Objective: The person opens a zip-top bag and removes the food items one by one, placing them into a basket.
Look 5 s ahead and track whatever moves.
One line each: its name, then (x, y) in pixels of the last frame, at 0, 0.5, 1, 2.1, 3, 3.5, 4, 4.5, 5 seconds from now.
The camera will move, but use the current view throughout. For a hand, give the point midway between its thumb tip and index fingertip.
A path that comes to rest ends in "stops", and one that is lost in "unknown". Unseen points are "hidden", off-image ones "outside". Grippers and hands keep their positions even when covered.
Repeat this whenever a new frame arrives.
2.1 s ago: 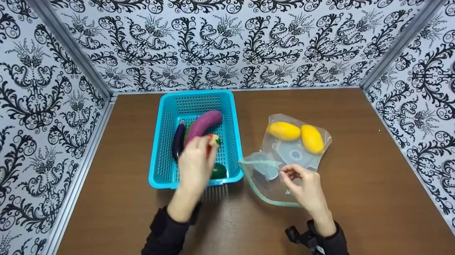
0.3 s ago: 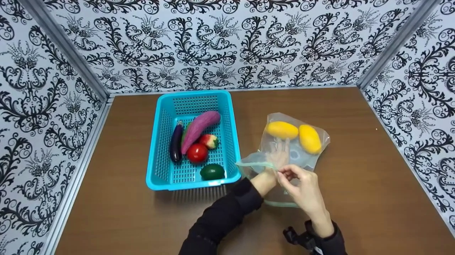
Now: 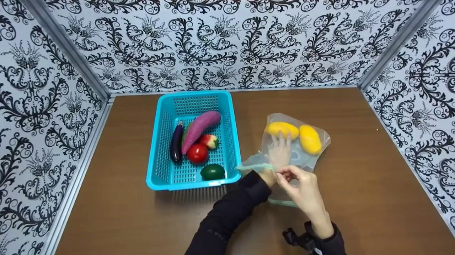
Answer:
yellow mango: (282, 130) (282, 130) (283, 130) (285, 137) hidden hidden (278, 197) (261, 207) (228, 154)
left hand: (289, 143) (288, 135) (282, 132) (283, 139) unknown

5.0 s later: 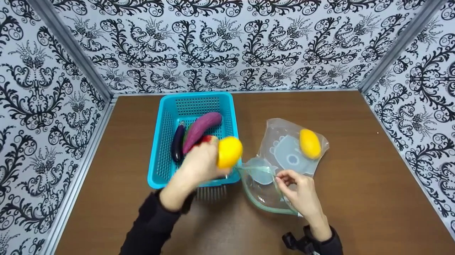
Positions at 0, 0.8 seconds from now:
yellow mango: (228, 153) (218, 142)
left hand: (226, 160) (221, 147)

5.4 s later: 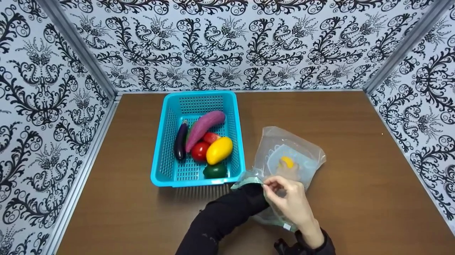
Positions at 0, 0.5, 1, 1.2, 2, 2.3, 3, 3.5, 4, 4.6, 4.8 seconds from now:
yellow mango: hidden hidden (272, 197) (264, 202) (234, 173) (217, 136) (192, 123) (187, 119) stops
right hand: (267, 188) (272, 184) (276, 182) (278, 182) (279, 183) (278, 183) (278, 184) (278, 184) (278, 184) (274, 190) (273, 194)

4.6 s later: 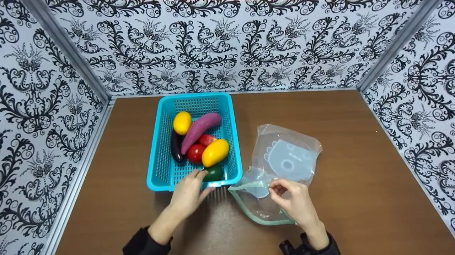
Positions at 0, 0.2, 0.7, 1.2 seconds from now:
clear zip-top bag: (279, 172) (278, 172) (277, 171) (274, 160)
right hand: (272, 191) (271, 196) (264, 209) (272, 204)

